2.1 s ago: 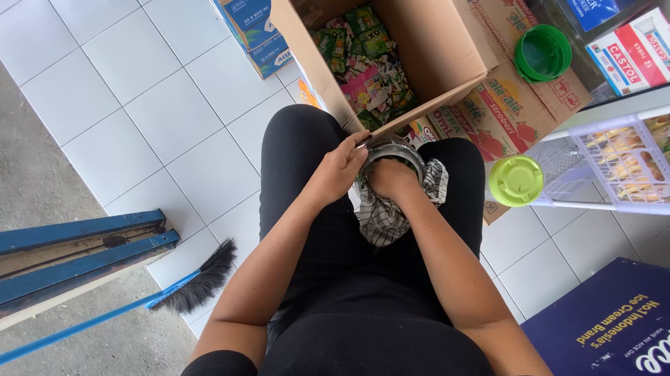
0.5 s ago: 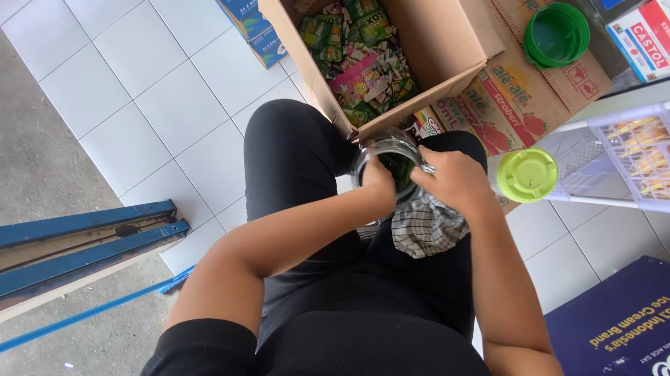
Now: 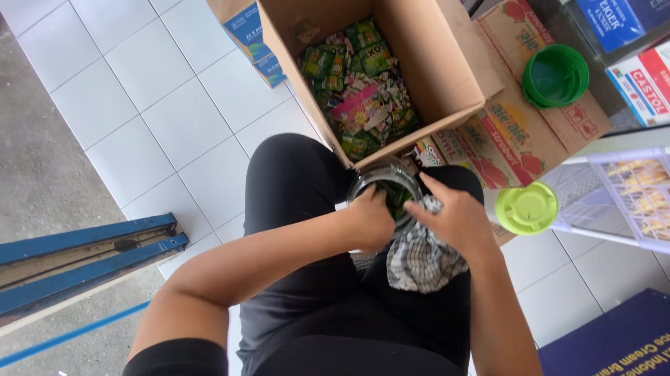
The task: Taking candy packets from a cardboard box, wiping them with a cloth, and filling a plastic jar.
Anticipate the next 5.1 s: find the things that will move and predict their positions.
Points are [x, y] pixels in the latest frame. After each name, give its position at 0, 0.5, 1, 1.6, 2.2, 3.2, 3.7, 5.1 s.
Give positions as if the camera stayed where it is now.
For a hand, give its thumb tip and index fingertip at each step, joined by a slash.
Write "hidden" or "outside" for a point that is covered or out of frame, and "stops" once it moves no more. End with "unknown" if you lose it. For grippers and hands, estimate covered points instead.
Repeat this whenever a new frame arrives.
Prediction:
black and white checkered cloth: [422, 254] [457, 208] [455, 205] [458, 205] [411, 226] [431, 261] [422, 276] [469, 276]
green candy packet: hidden hidden hidden [386, 105] [402, 217] [369, 227] [397, 261] hidden
left hand: [375, 239]/[373, 227] [354, 82]/[353, 77] [364, 100]/[362, 92] [367, 105]/[356, 102] [385, 234]/[374, 235] [359, 212]/[391, 193] [389, 285]/[407, 249] [399, 194]/[395, 191]
right hand: [409, 208]/[424, 179] [514, 162]/[487, 159] [508, 161]/[485, 157] [532, 178]/[514, 165] [424, 207]/[419, 185] [440, 238]/[447, 216] [402, 271]/[403, 269] [454, 257]/[453, 256]

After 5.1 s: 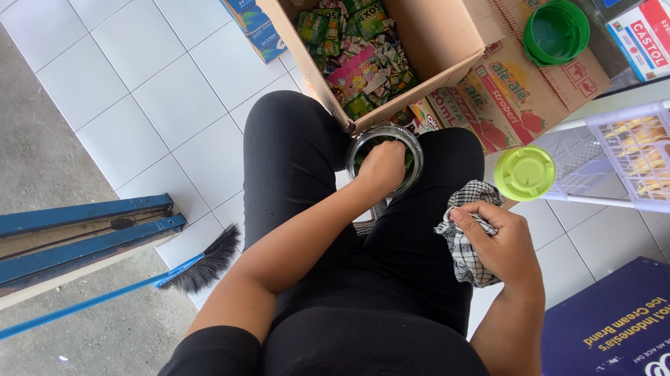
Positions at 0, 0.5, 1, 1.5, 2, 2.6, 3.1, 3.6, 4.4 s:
black and white checkered cloth: [471, 232] [469, 232] [456, 198] [444, 167] [454, 162] [437, 146] [418, 199] [428, 183] [419, 221]
green candy packet: hidden hidden hidden hidden hidden hidden [399, 168] [380, 177] [385, 186]
left hand: [399, 164]/[395, 161] [406, 172]/[404, 173] [408, 182]/[388, 179] [341, 63]/[344, 59] [340, 63]/[344, 61] [397, 157]/[411, 159] [384, 162]/[396, 149] [366, 157]/[389, 124] [367, 169]/[395, 149]
right hand: [456, 214]/[455, 215] [446, 212]/[446, 211] [497, 158]/[479, 159] [469, 139]/[459, 130] [480, 133]/[474, 121] [392, 155]/[395, 129] [408, 183]/[414, 166] [434, 173]/[446, 148] [414, 196]/[413, 173]

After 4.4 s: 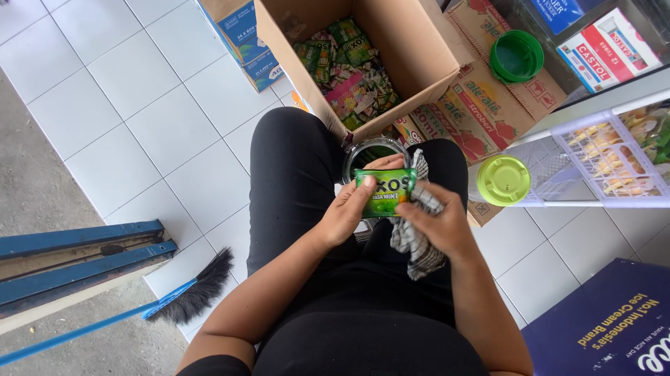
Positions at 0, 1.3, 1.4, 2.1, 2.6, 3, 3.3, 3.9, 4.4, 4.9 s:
black and white checkered cloth: [419, 225] [485, 212] [485, 212] [485, 215] [480, 216] [476, 216] [473, 215] [473, 215] [463, 212] [447, 184]
left hand: [369, 175]/[393, 157] [389, 168]/[382, 165] [392, 171]/[386, 168] [397, 178]/[397, 174] [392, 186]/[396, 163] [396, 179]/[397, 162] [384, 176]/[381, 172] [385, 167]/[385, 165] [386, 177]/[387, 174] [365, 137]/[373, 136]
right hand: [413, 201]/[410, 181] [505, 199]/[515, 198] [505, 196]/[514, 198] [496, 199]/[505, 194] [487, 200]/[496, 195] [484, 198]/[492, 194] [481, 196]/[488, 193] [472, 196]/[481, 191] [447, 199]/[453, 191] [461, 155]/[460, 151]

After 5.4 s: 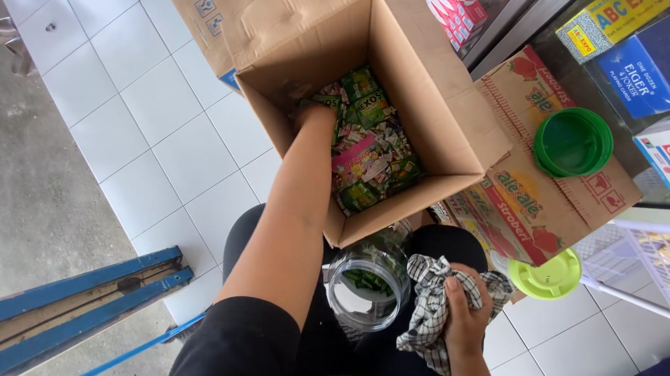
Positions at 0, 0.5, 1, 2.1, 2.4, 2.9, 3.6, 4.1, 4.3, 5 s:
black and white checkered cloth: [440, 305] [431, 301] [378, 351] outside outside outside outside outside outside [409, 352]
green candy packet: [309, 106] [320, 93] hidden [310, 333] [319, 350] outside [337, 287] hidden hidden hidden
left hand: [338, 109]/[333, 102] [331, 110]/[331, 109] [343, 314]/[355, 311] [292, 334]/[319, 291] [338, 357]/[359, 338] outside [323, 293]/[328, 293] [340, 287]/[342, 281] [353, 262]/[355, 254] [339, 328]/[349, 305]
right hand: [453, 279]/[452, 270] [446, 271]/[443, 261] [347, 346]/[349, 328] outside [320, 371]/[317, 342] outside outside outside outside [427, 314]/[424, 297]

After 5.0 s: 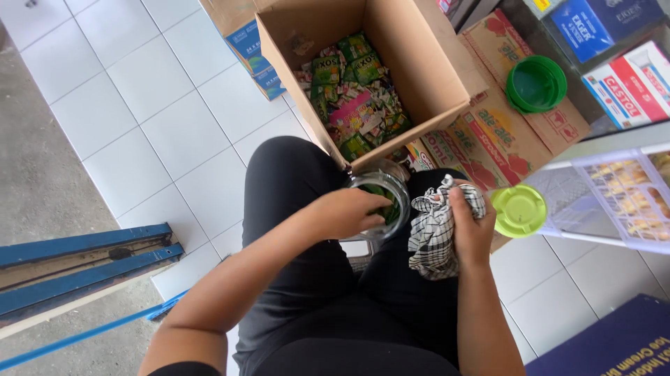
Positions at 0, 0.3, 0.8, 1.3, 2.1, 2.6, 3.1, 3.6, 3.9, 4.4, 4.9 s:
black and white checkered cloth: [440, 228] [434, 216] [439, 207] [420, 183] [394, 232] [391, 254] [477, 221] [481, 235] [470, 232] [463, 235] [440, 208]
green candy packet: hidden hidden hidden hidden [377, 203] [335, 207] [322, 199] [365, 194] hidden hidden hidden
left hand: [379, 216]/[385, 202] [338, 93]/[348, 89] [341, 96]/[346, 94] [382, 194]/[385, 195] [361, 210]/[362, 188] [334, 204]/[352, 179] [315, 194]/[327, 188] [352, 200]/[353, 196] [368, 189]/[371, 183] [374, 188]/[377, 185] [378, 176]/[377, 170]
right hand: [456, 190]/[451, 184] [455, 180]/[449, 176] [459, 172]/[452, 166] [391, 189]/[401, 157] [379, 216]/[389, 200] [404, 256]/[401, 241] [532, 211]/[553, 217] [542, 231]/[544, 219] [515, 226]/[519, 216] [500, 225]/[508, 213] [456, 188]/[455, 180]

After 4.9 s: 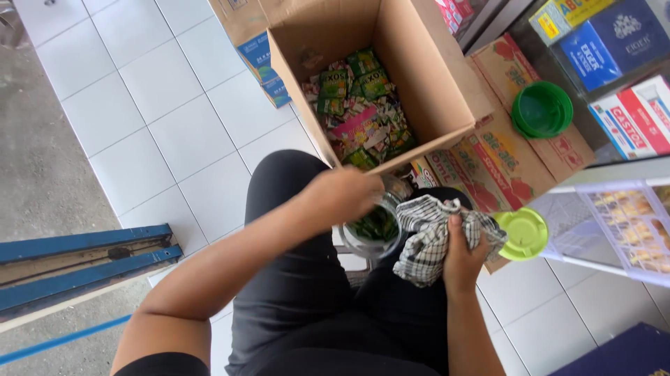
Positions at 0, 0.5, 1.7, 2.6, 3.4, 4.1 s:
black and white checkered cloth: [438, 236] [430, 233] [400, 244] [416, 269] [502, 280] [482, 282]
green candy packet: [374, 84] [368, 75] [382, 227] [362, 223] [314, 201] [360, 212]
left hand: [376, 202]/[376, 195] [367, 94]/[378, 75] [380, 235]/[390, 232] [349, 216]/[369, 194] [310, 209]/[307, 183] [351, 226]/[351, 209]
right hand: [455, 217]/[454, 209] [436, 213]/[434, 206] [390, 216]/[391, 191] [412, 265]/[416, 244] [598, 282]/[591, 266] [544, 272]/[527, 263]

